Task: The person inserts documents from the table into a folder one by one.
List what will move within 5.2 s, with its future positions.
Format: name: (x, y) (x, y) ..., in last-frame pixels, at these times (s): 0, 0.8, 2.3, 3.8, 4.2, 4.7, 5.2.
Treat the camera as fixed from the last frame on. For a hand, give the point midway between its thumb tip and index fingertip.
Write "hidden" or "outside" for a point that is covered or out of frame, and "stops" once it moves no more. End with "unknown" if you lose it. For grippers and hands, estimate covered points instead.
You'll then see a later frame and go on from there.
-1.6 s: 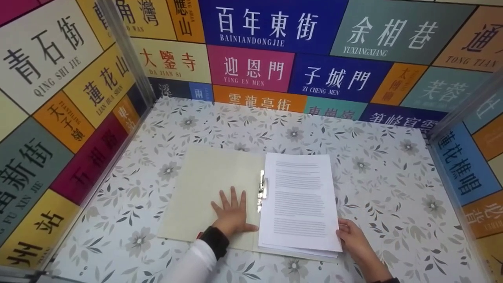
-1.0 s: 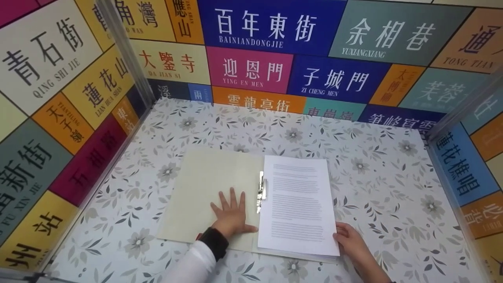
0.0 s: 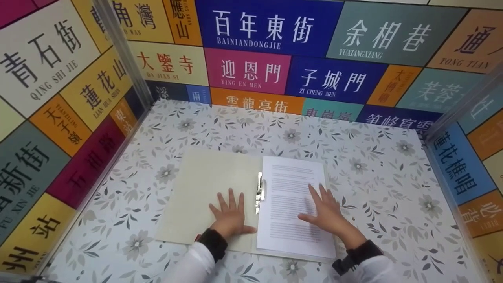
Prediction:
right hand: (310, 197) (281, 191) (275, 196) stops

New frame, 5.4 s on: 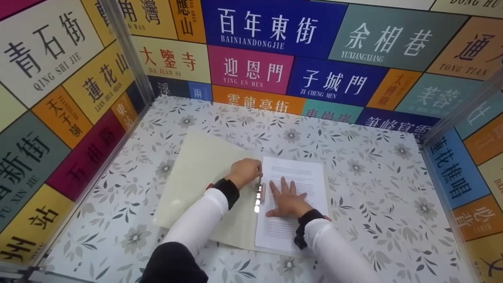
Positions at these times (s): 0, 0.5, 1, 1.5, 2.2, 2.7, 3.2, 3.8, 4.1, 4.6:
left hand: (265, 170) (264, 180) (263, 188) (263, 188) (263, 189) (263, 190) (263, 192) (263, 192) (262, 193) (248, 189)

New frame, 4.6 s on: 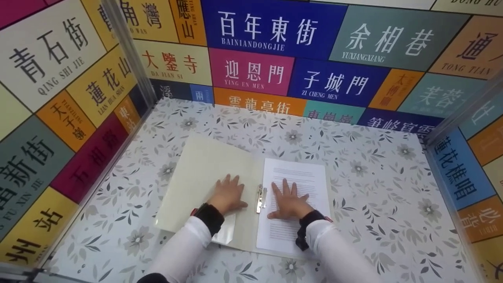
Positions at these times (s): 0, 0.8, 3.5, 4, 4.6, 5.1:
pale cream folder with metal clip: (247, 197) (251, 199) (295, 198) (297, 202) (292, 206) (292, 207)
left hand: (250, 191) (189, 182) (282, 192) (288, 199) (290, 207) (290, 212)
right hand: (275, 196) (275, 196) (338, 158) (315, 209) (307, 233) (304, 240)

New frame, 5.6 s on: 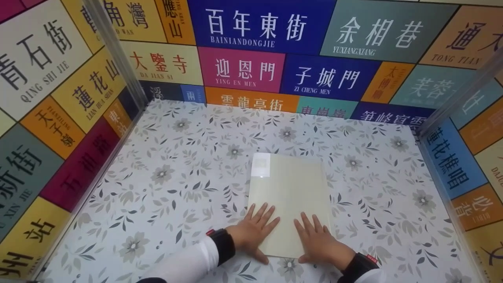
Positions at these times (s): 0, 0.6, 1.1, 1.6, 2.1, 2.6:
pale cream folder with metal clip: (288, 204) (285, 186) (283, 159) (282, 147) (283, 144) (283, 143)
left hand: (280, 236) (275, 215) (272, 184) (271, 171) (274, 175) (267, 173)
right hand: (301, 238) (301, 216) (299, 189) (297, 177) (294, 178) (303, 178)

